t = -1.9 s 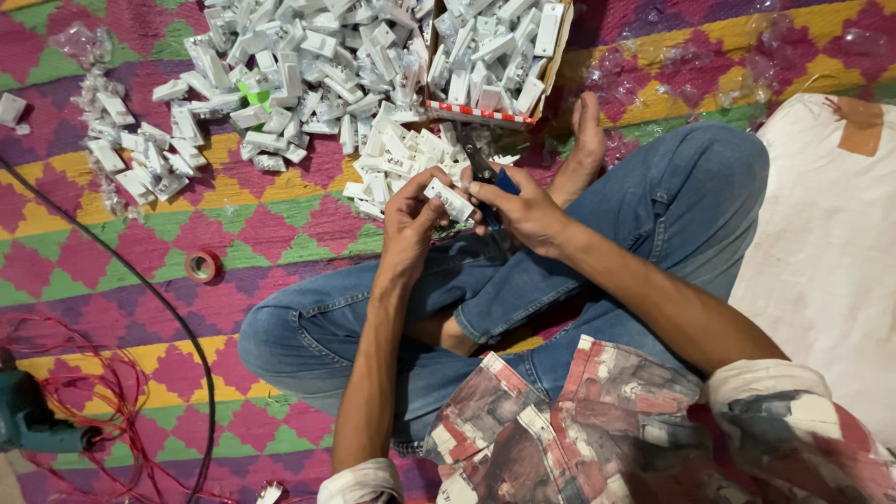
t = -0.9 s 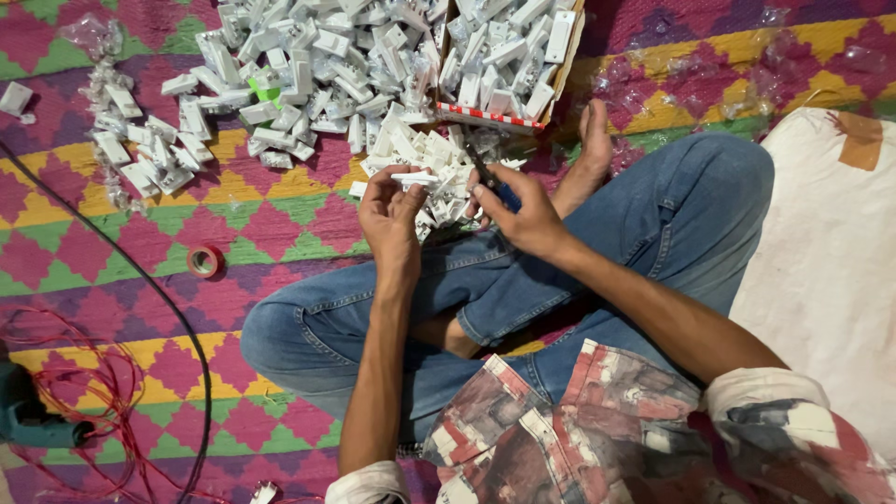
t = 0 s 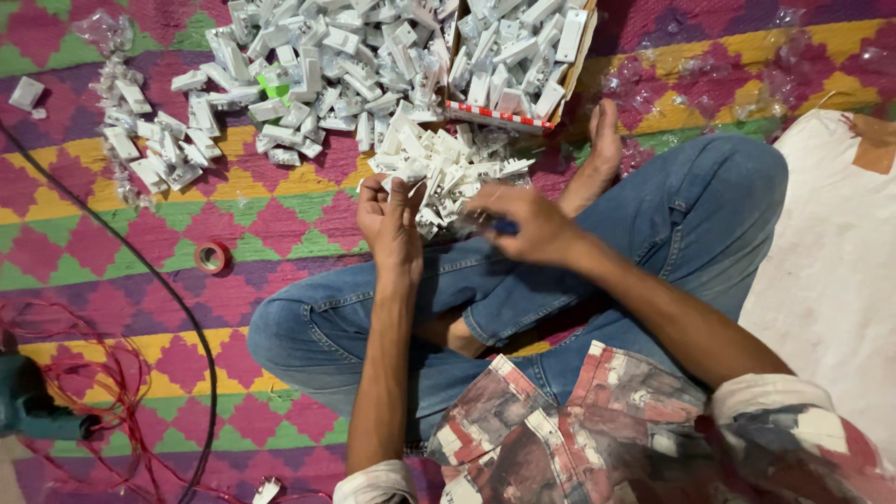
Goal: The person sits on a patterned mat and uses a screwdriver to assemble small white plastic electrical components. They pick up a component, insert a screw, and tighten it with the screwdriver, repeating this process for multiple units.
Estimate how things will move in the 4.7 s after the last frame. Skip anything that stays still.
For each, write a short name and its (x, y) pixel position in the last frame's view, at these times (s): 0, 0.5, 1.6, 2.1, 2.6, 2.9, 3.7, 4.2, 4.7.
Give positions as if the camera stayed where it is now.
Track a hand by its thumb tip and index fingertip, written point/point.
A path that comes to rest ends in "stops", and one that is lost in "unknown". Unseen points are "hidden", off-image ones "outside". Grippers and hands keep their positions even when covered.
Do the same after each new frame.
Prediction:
blue-handled pliers: (486, 223) (548, 141) (509, 176) (500, 181) (505, 178) (528, 158) (499, 194) (515, 178) (509, 185)
white plastic switch: (399, 186) (427, 189) (464, 194) (460, 194) (437, 188) (430, 182) (455, 192) (469, 189) (477, 200)
left hand: (396, 182)/(391, 179) (442, 186)/(422, 180) (474, 203)/(469, 180) (479, 202)/(472, 185) (459, 193)/(446, 179) (452, 186)/(440, 170) (471, 192)/(456, 177) (486, 196)/(467, 176) (487, 202)/(471, 175)
right hand: (482, 232)/(465, 211) (523, 152)/(525, 141) (491, 194)/(490, 188) (483, 192)/(490, 185) (484, 195)/(486, 178) (509, 165)/(515, 165) (484, 194)/(497, 184) (490, 190)/(495, 190) (491, 197)/(502, 183)

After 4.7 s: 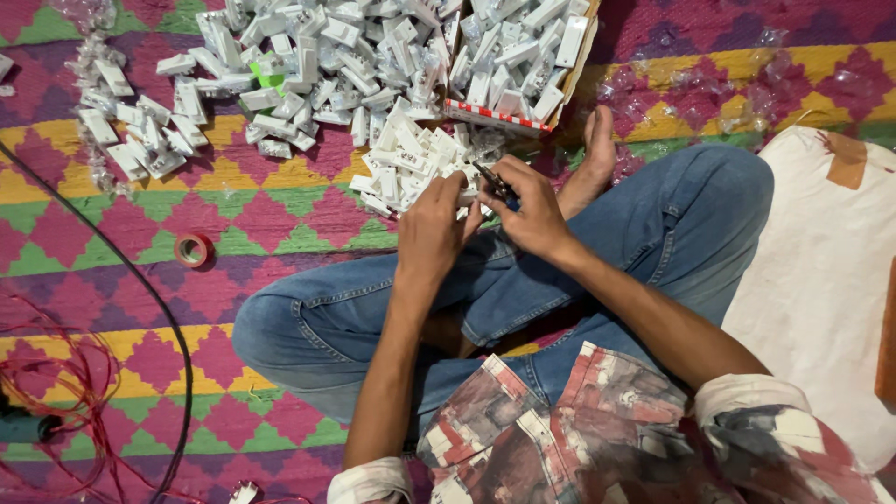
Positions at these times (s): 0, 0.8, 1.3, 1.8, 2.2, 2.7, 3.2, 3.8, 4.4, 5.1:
blue-handled pliers: (498, 186) (506, 185) (517, 162) (522, 165) (532, 151) (539, 147) (520, 168) (515, 176) (510, 191) (494, 198)
white plastic switch: (468, 200) (481, 194) (451, 194) (447, 186) (448, 187) (447, 186) (450, 185) (463, 180) (463, 180) (464, 190)
left hand: (477, 203)/(462, 174) (476, 202)/(469, 194) (468, 196)/(447, 183) (461, 192)/(449, 169) (463, 195)/(443, 161) (460, 192)/(439, 159) (462, 195)/(439, 157) (465, 189)/(438, 173) (450, 182)/(442, 168) (458, 191)/(446, 190)
right hand: (481, 197)/(492, 184) (483, 200)/(493, 197) (504, 168)/(506, 141) (500, 164)/(510, 147) (511, 157)/(531, 115) (497, 168)/(538, 138) (484, 186)/(485, 152) (481, 184)/(493, 180) (477, 190)/(491, 179) (487, 195)/(489, 182)

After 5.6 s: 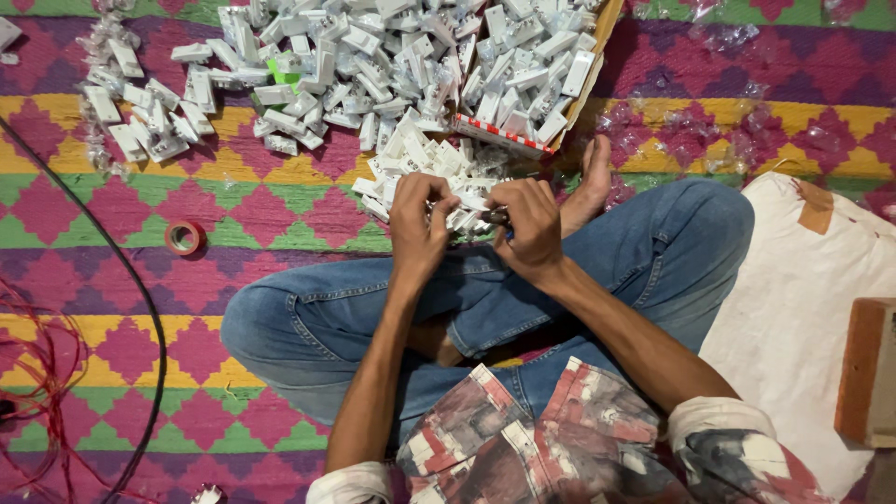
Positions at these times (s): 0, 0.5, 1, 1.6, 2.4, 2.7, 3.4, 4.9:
blue-handled pliers: (500, 217) (506, 208) (501, 201) (494, 193) (495, 192) (487, 194) (484, 199) (532, 170)
white plastic switch: (468, 204) (457, 188) (434, 178) (432, 178) (446, 183) (454, 186) (455, 191) (468, 190)
left hand: (455, 197)/(445, 195) (461, 192)/(462, 193) (436, 186)/(430, 166) (435, 187)/(426, 167) (432, 210)/(443, 169) (437, 211)/(451, 170) (451, 195)/(455, 179) (445, 220)/(467, 180)
right hand: (497, 214)/(498, 199) (479, 213)/(482, 196) (491, 204)/(491, 168) (514, 220)/(495, 165) (505, 223)/(478, 170) (494, 222)/(477, 179) (509, 220)/(494, 188) (517, 217)/(509, 158)

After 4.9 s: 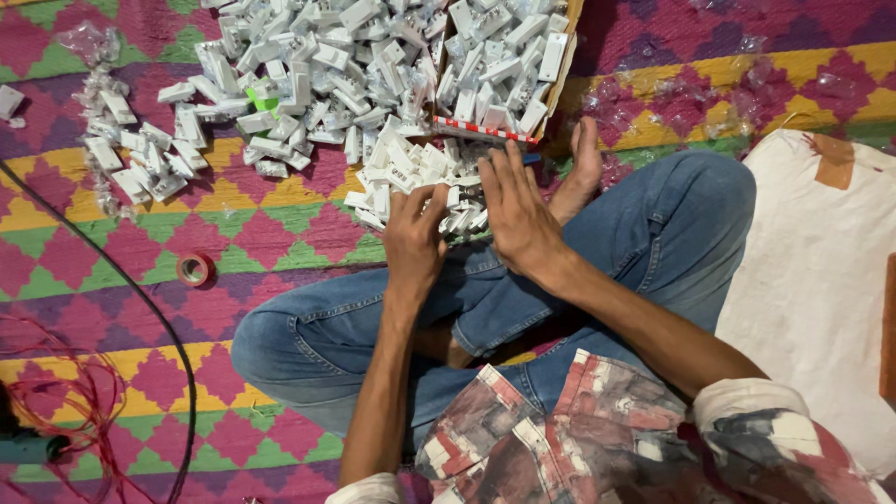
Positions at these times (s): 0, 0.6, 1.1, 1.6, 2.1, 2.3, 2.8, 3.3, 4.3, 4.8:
blue-handled pliers: (512, 168) (481, 194) (474, 195) (488, 192) (492, 190) (496, 194) (473, 203) (504, 184) (504, 175) (507, 173)
white plastic switch: (449, 197) (448, 199) (441, 200) (434, 196) (455, 196) (457, 201) (457, 211) (460, 212) (467, 193) (467, 180)
left hand: (433, 230)/(446, 188) (440, 212)/(446, 185) (436, 209)/(441, 192) (431, 202)/(438, 188) (459, 214)/(448, 193) (460, 217)/(449, 196) (459, 212)/(455, 209) (458, 215)/(461, 206) (458, 192)/(463, 182) (464, 191)/(455, 171)
right hand: (505, 217)/(486, 159) (502, 221)/(488, 184) (507, 215)/(487, 182) (481, 205)/(481, 181) (467, 201)/(473, 185) (472, 201)/(477, 188) (480, 217)/(476, 191) (491, 195)/(496, 179) (477, 185)/(484, 173) (481, 181)/(485, 175)

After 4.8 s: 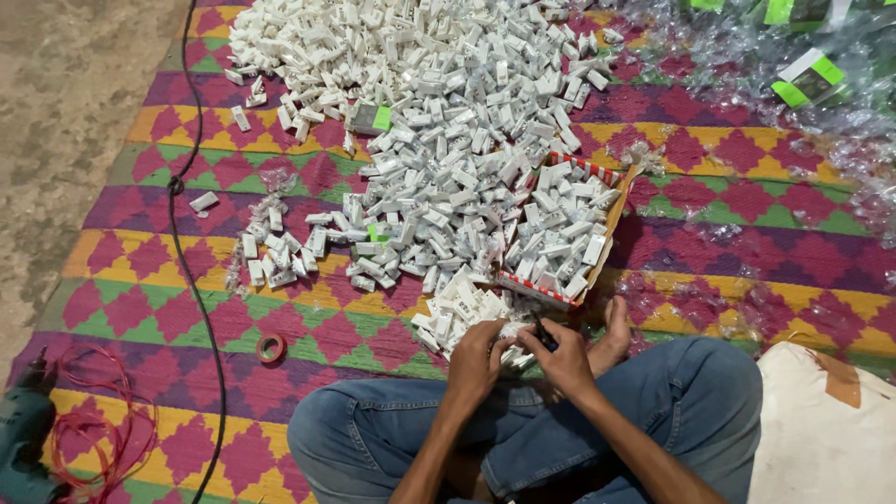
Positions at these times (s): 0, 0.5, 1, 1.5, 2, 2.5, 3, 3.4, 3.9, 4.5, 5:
blue-handled pliers: (543, 335) (544, 333) (538, 335) (539, 334) (539, 339) (555, 339) (606, 318) (555, 385) (615, 316) (644, 305) (644, 323)
white plastic switch: (511, 332) (514, 340) (507, 336) (499, 344) (493, 345) (500, 350) (490, 350) (476, 361) (479, 341) (474, 345) (468, 346)
left hand: (508, 339)/(504, 322) (510, 335)/(511, 326) (500, 328)/(505, 322) (490, 325)/(506, 335) (514, 342)/(503, 344) (509, 336)/(515, 333) (492, 341)/(498, 327) (474, 346)/(476, 339) (480, 335)/(482, 333) (485, 334)/(488, 339) (481, 337)/(482, 346)
right hand: (522, 336)/(525, 333) (525, 333)/(523, 334) (519, 335)/(516, 338) (521, 342)/(515, 347) (524, 342)/(518, 348) (541, 332)/(535, 338) (592, 307)/(596, 308) (543, 403)/(544, 393) (600, 300)/(598, 289) (632, 296)/(635, 284) (670, 289)/(643, 299)

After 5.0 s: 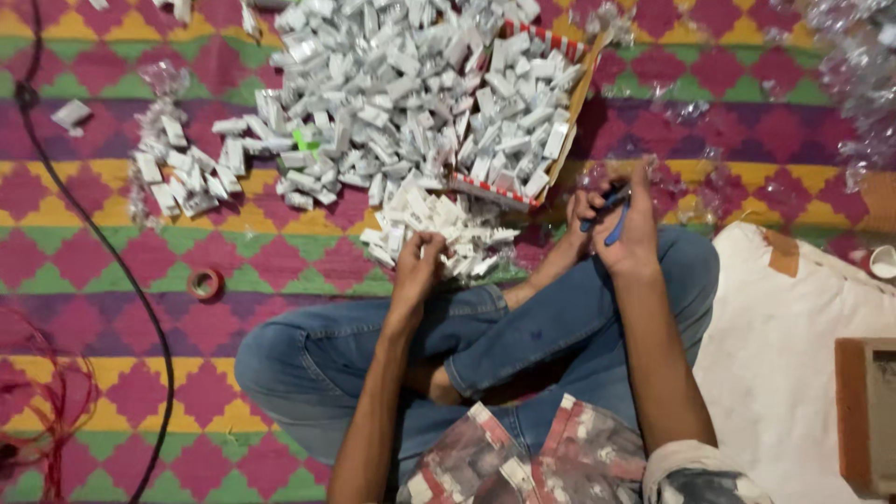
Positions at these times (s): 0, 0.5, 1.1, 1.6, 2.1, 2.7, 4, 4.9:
blue-handled pliers: (613, 206) (555, 221) (536, 220) (494, 235) (499, 244) (483, 234) (475, 262) (483, 252)
white plastic switch: (427, 249) (420, 225) hidden hidden hidden hidden hidden hidden
left hand: (440, 238)/(442, 247) (425, 242)/(410, 212) (418, 229)/(415, 224) (411, 230)/(406, 229) (376, 167)/(359, 128) (371, 167)/(367, 147) (431, 253)/(437, 230) (425, 275)/(446, 233)
right hand: (644, 165)/(614, 179) (549, 194)/(548, 198) (525, 219)/(518, 196) (491, 249)/(496, 222) (501, 267)/(501, 233) (490, 260)/(483, 225) (500, 281)/(470, 232) (498, 294)/(476, 240)

